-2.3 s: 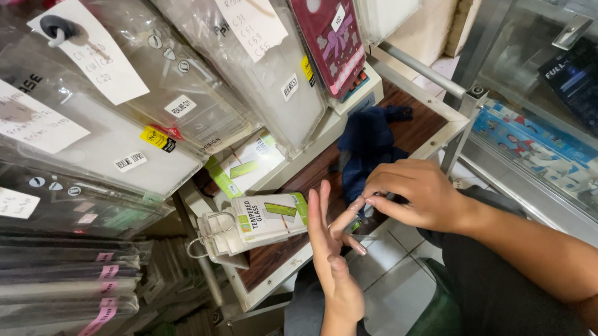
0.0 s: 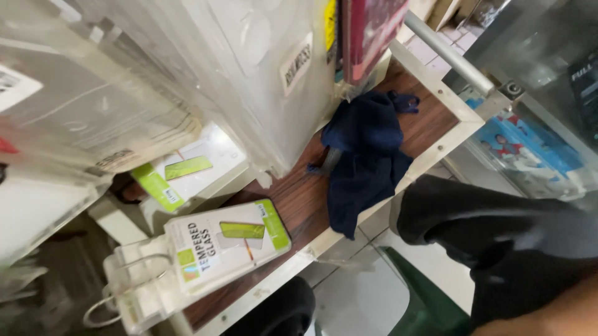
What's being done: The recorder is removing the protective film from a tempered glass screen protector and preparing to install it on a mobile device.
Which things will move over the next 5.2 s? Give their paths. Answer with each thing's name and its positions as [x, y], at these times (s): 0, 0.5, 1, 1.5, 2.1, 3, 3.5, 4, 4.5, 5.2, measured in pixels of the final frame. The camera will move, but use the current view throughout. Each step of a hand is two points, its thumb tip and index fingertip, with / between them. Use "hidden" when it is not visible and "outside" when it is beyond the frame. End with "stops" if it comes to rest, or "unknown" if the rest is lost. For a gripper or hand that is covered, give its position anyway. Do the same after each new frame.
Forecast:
dark blue cloth: [364, 157] [364, 157] [364, 157] [364, 157] [364, 157] [364, 157] [364, 157] [364, 157] [374, 168] [334, 191]
small clear tape piece: hidden hidden outside outside outside outside [376, 235] [376, 322] hidden hidden
right hand: outside [413, 317]/[409, 307] [371, 334]/[375, 322] outside [384, 313]/[394, 332] [382, 312]/[383, 310] [390, 232]/[392, 230] [392, 322]/[388, 326] [361, 213]/[351, 163] [341, 188]/[355, 160]

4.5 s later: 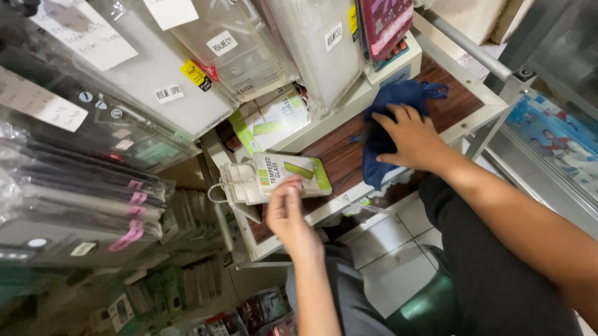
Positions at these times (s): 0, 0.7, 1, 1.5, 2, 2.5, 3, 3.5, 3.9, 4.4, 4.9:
dark blue cloth: [392, 126] [359, 137] [339, 147] [344, 118] [346, 132] [345, 126] stops
left hand: [293, 185]/[301, 187] [260, 203]/[252, 196] [327, 184]/[317, 175] [362, 172]/[346, 157] [400, 179]/[394, 167] [411, 155]/[394, 146] [378, 143]/[375, 133] [357, 158]/[356, 148] [329, 175]/[325, 164] [302, 186]/[301, 176] [313, 190]/[311, 181]
right hand: [379, 158]/[376, 122] [362, 131]/[373, 111] [331, 132]/[334, 116] [325, 79]/[325, 69] [305, 127]/[292, 95] [416, 117]/[417, 114] [459, 166]/[456, 159] [512, 126]/[506, 118] [449, 161]/[450, 155] [372, 205]/[360, 188] [368, 201]/[369, 195]

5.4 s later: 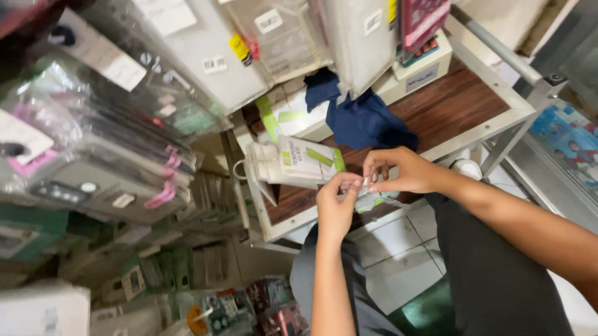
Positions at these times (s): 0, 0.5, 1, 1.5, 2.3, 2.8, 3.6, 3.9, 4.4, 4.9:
clear adhesive tape strip: [370, 191] [370, 185] [363, 177] [375, 160] [345, 197] [381, 157] [371, 163] [373, 161] [373, 166] [368, 171]
left hand: [360, 184]/[365, 181] [361, 187]/[362, 185] [353, 183]/[352, 184] [361, 177]/[366, 160] [304, 183]/[316, 162] [325, 177]/[353, 155] [381, 172]/[379, 160] [376, 169]/[364, 148] [371, 165]/[369, 161] [372, 170]/[367, 154]
right hand: [373, 192]/[369, 180] [382, 195]/[367, 171] [382, 182]/[384, 177] [400, 169]/[391, 169] [371, 191]/[366, 183] [389, 148]/[387, 146] [386, 165]/[386, 160] [383, 168]/[382, 161] [390, 158]/[391, 132] [379, 170]/[371, 174]

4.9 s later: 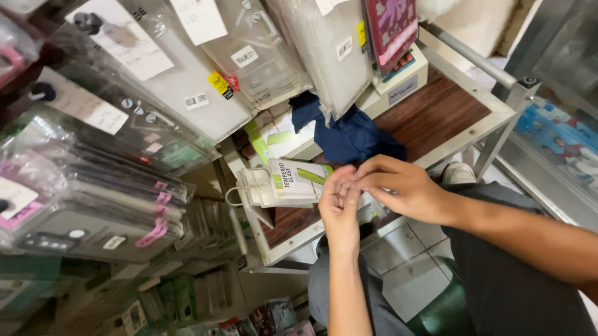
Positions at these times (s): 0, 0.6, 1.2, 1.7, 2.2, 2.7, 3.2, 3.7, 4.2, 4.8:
clear adhesive tape strip: [357, 185] [369, 187] [361, 178] [359, 182] [382, 164] [373, 192] [375, 188] [376, 185] [379, 171] [382, 178]
left hand: [359, 184]/[353, 169] [368, 190]/[362, 186] [358, 181]/[359, 185] [354, 181]/[351, 175] [388, 184]/[375, 165] [369, 185]/[366, 199] [372, 188]/[376, 200] [371, 188]/[373, 185] [376, 177]/[375, 172] [390, 186]/[382, 174]
right hand: [364, 185]/[357, 190] [373, 188]/[375, 187] [365, 191]/[365, 173] [371, 191]/[362, 180] [378, 164]/[380, 154] [382, 196]/[370, 186] [379, 187]/[377, 189] [382, 184]/[381, 184] [388, 173]/[379, 169] [389, 171]/[384, 172]

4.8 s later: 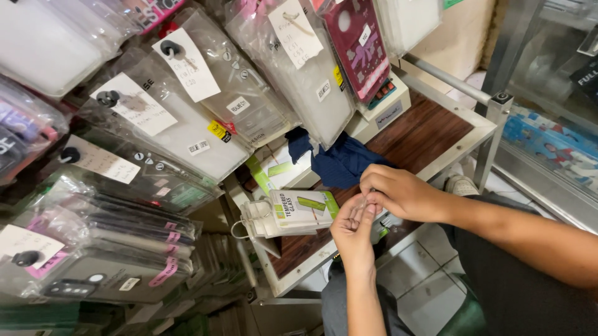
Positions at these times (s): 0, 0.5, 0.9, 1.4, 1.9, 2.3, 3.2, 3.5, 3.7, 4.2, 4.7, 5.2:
clear adhesive tape strip: [365, 200] [360, 193] [370, 159] [352, 191] [345, 198] [352, 193] [425, 118] [424, 110] [435, 105] [421, 112] [371, 143] [331, 178]
left hand: [375, 206]/[367, 196] [354, 206]/[321, 192] [335, 217]/[314, 203] [316, 211]/[328, 188] [344, 208]/[328, 194] [357, 196]/[341, 184] [319, 206]/[314, 196] [317, 208]/[313, 198] [317, 208]/[314, 199] [345, 192]/[342, 183] [377, 180]/[370, 167] [340, 202]/[333, 197]
right hand: [368, 194]/[366, 195] [368, 179]/[367, 182] [375, 149]/[378, 150] [357, 186]/[355, 186] [350, 200]/[347, 194] [356, 197]/[352, 190] [432, 122]/[433, 106] [444, 108]/[439, 96] [438, 112]/[439, 96] [425, 112]/[435, 85] [398, 127]/[385, 119] [369, 181]/[337, 164]

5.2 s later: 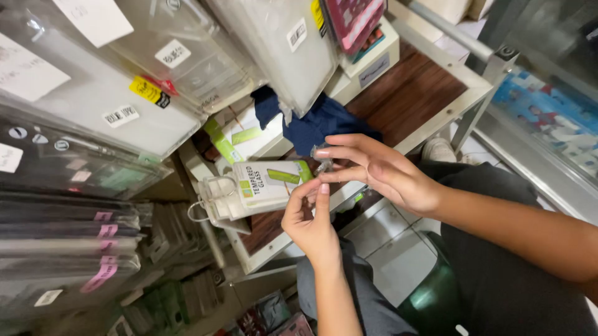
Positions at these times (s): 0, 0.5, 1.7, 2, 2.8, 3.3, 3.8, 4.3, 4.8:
clear adhesive tape strip: [321, 157] [310, 161] [320, 168] [334, 154] [335, 154] [335, 159] [339, 170] [352, 182] [353, 187]
left hand: [328, 183]/[321, 177] [328, 194]/[315, 190] [319, 209]/[316, 206] [283, 220]/[280, 217] [322, 212]/[321, 207] [322, 215]/[318, 209] [323, 222]/[322, 223] [330, 229]/[325, 220] [332, 239]/[329, 228]
right hand: [374, 164]/[329, 138] [405, 182]/[321, 144] [403, 251]/[329, 185] [409, 229]/[346, 163] [437, 180]/[350, 143] [438, 200]/[347, 156] [432, 261]/[352, 192] [424, 303]/[368, 224] [440, 306]/[389, 216]

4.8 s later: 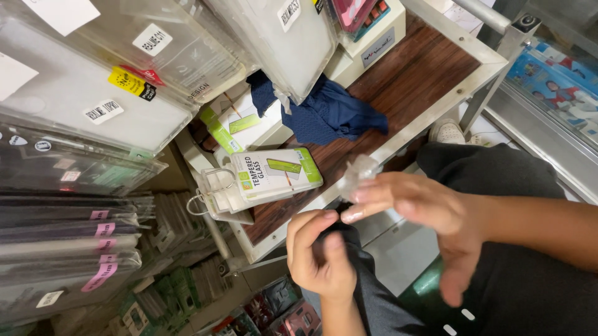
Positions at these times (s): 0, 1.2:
clear adhesive tape strip: [358, 175] [329, 169]
right hand: [453, 301]/[398, 207] [462, 154]/[347, 144]

